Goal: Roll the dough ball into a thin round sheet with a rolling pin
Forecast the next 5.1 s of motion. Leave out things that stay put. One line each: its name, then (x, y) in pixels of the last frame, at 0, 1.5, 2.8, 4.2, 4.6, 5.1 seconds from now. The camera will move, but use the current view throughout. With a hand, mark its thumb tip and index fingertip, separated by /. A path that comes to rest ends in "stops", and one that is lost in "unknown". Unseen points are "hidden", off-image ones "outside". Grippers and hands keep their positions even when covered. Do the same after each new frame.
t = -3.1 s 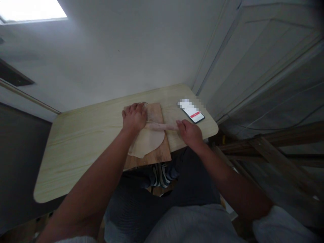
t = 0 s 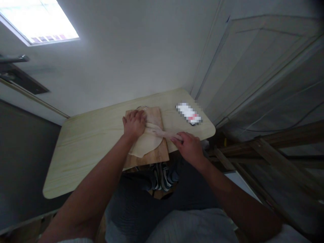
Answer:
wooden rolling pin: (157, 133) (158, 128) (161, 117) (163, 117) (163, 117) (168, 136)
left hand: (144, 116)/(144, 111) (145, 110)/(145, 110) (141, 130)/(138, 127) (134, 142)/(133, 139) (143, 160)/(147, 163) (144, 162)/(146, 154)
right hand: (172, 138)/(177, 138) (174, 130)/(177, 132) (171, 131)/(175, 132) (171, 131)/(176, 132) (171, 131)/(176, 132) (174, 146)/(180, 149)

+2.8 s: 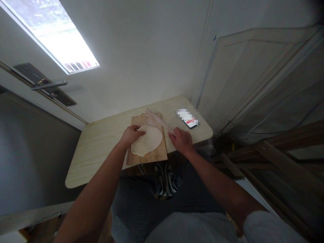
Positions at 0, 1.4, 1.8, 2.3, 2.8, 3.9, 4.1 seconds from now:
wooden rolling pin: (161, 122) (163, 121) (163, 121) (167, 137) (166, 151) (162, 157) (161, 158)
flat round dough sheet: (147, 140) (142, 138) (143, 144) (143, 145) (142, 144) (140, 149) (138, 151)
left hand: (144, 133)/(141, 130) (137, 142)/(136, 139) (144, 157)/(147, 160) (145, 159)/(147, 153) (137, 157)/(138, 152) (140, 171)/(139, 161) (139, 174)/(138, 164)
right hand: (170, 134)/(174, 134) (170, 133)/(176, 135) (170, 134)/(176, 135) (172, 146)/(178, 149) (176, 162)/(182, 165) (171, 166)/(174, 167) (171, 167)/(174, 168)

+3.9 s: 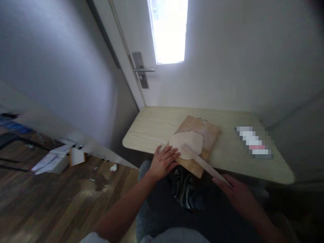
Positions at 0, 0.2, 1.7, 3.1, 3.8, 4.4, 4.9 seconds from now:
wooden rolling pin: (205, 165) (204, 166) (210, 165) (217, 160) (214, 161) (221, 158) (221, 159)
left hand: (178, 164)/(181, 155) (177, 166)/(179, 157) (202, 138)/(202, 137) (208, 159)/(204, 143) (206, 162)/(202, 145) (212, 151)/(208, 137) (212, 152)/(206, 137)
right hand: (214, 180)/(215, 184) (215, 181)/(216, 184) (229, 179)/(229, 185) (222, 173)/(229, 159) (232, 174)/(233, 175) (239, 173)/(241, 170) (237, 175)/(240, 172)

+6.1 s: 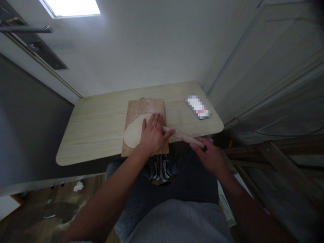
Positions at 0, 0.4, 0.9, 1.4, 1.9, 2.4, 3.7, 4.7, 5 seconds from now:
wooden rolling pin: (178, 134) (178, 136) (175, 137) (179, 133) (176, 137) (179, 130) (168, 144) (166, 134) (170, 130)
left hand: (173, 130)/(163, 115) (173, 133)/(163, 117) (168, 141)/(159, 123) (177, 121)/(168, 110) (168, 140)/(159, 123) (178, 118)/(168, 109) (161, 145)/(153, 128) (156, 111)/(153, 105) (162, 105)/(159, 101)
right hand: (192, 145)/(193, 141) (193, 146)/(193, 142) (188, 146)/(189, 142) (192, 143)/(193, 140) (188, 146)/(189, 141) (192, 140)/(192, 139) (180, 159)/(179, 151) (177, 146)/(178, 142) (183, 141)/(184, 138)

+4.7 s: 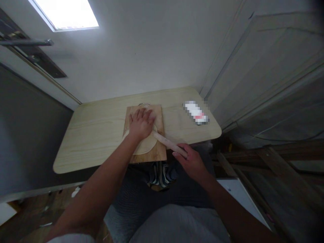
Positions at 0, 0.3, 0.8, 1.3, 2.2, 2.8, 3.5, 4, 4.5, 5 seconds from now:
wooden rolling pin: (164, 140) (168, 136) (165, 141) (168, 138) (163, 141) (162, 141) (168, 139) (168, 136) (162, 141) (162, 142)
left hand: (154, 117)/(152, 111) (160, 111)/(157, 107) (155, 118)/(155, 112) (158, 115)/(157, 112) (155, 119)/(154, 113) (153, 120)/(154, 115) (158, 116)/(158, 112) (161, 113)/(161, 109) (152, 121)/(153, 115) (151, 122)/(151, 114)
right hand: (175, 153)/(175, 149) (181, 148)/(182, 144) (176, 154)/(177, 149) (180, 147)/(181, 145) (177, 156)/(175, 151) (176, 157)/(174, 151) (182, 148)/(179, 146) (183, 144)/(180, 147) (174, 157)/(173, 152) (174, 157)/(174, 152)

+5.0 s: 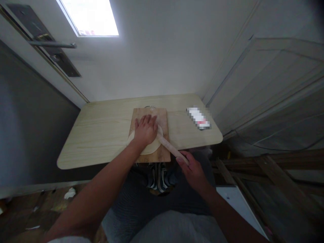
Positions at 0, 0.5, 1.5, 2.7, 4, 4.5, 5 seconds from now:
wooden rolling pin: (166, 144) (172, 139) (163, 145) (171, 138) (174, 133) (171, 135) (173, 133)
left hand: (156, 124)/(156, 117) (163, 119)/(163, 114) (153, 128)/(151, 119) (158, 120)/(158, 114) (163, 116)/(164, 111) (161, 120)/(161, 116) (163, 117)/(164, 112)
right hand: (178, 159)/(177, 155) (185, 147)/(183, 150) (176, 162)/(177, 159) (186, 150)/(189, 145) (189, 142)/(189, 143) (189, 142)/(188, 144) (191, 139)/(189, 142)

